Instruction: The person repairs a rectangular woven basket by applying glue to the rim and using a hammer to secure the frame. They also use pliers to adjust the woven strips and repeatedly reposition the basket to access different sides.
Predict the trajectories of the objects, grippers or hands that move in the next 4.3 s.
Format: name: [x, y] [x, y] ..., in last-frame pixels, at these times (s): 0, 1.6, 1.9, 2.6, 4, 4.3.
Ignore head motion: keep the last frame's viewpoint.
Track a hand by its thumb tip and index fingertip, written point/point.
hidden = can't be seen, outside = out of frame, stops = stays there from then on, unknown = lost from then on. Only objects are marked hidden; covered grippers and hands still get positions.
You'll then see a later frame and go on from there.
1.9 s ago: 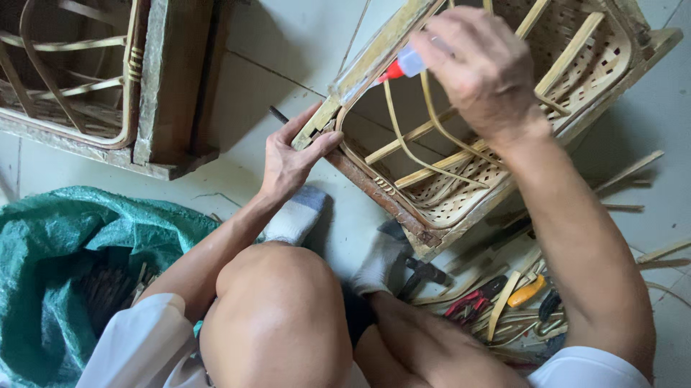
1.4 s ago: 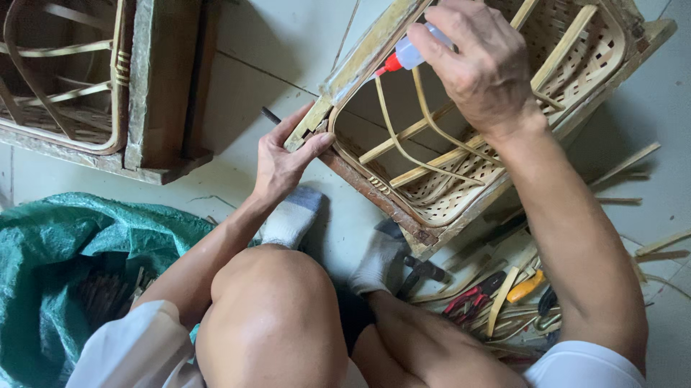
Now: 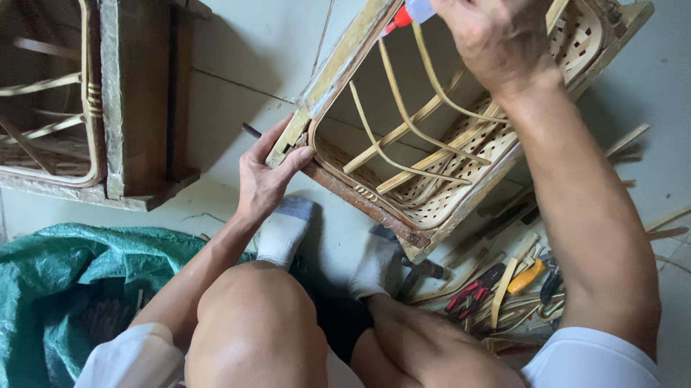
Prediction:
woven basket in wooden frame: [445, 88] [452, 72] stops

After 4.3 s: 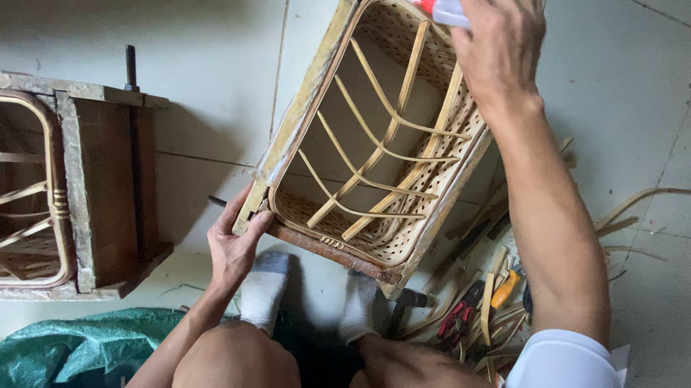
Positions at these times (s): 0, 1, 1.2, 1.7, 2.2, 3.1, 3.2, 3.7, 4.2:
woven basket in wooden frame: [381, 129] [382, 127] [381, 129] [377, 132] [374, 135] [376, 152] stops
small glue bottle with red cap: [448, 11] [500, 63] [498, 69] [514, 87] [527, 100] [460, 202] [459, 201] [475, 178] [461, 217]
left hand: [268, 214]/[254, 186] [265, 215]/[253, 187] [265, 215]/[253, 187] [261, 214]/[249, 188] [256, 214]/[243, 187] [281, 253]/[262, 205] stops
right hand: [460, 23]/[462, 1] [502, 78]/[512, 60] [501, 82]/[512, 65] [517, 97]/[527, 84] [529, 115]/[542, 99] [465, 202]/[455, 211] [466, 200]/[455, 207] [482, 176]/[469, 183] [471, 225]/[453, 213]

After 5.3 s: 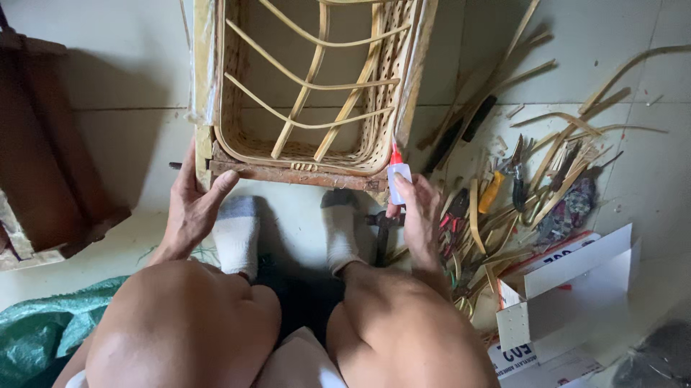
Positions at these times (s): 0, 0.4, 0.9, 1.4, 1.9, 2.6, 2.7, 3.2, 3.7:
small glue bottle with red cap: [398, 179] [387, 200] [382, 190] [393, 192] [361, 185] [338, 186] [328, 185] [301, 184] [309, 165]
right hand: [403, 179]/[396, 187] [382, 213]/[397, 189] [384, 202]/[389, 177] [393, 204]/[401, 179] [365, 195]/[364, 172] [341, 196]/[341, 171] [333, 196]/[331, 171] [303, 195]/[300, 170] [311, 180]/[307, 150]

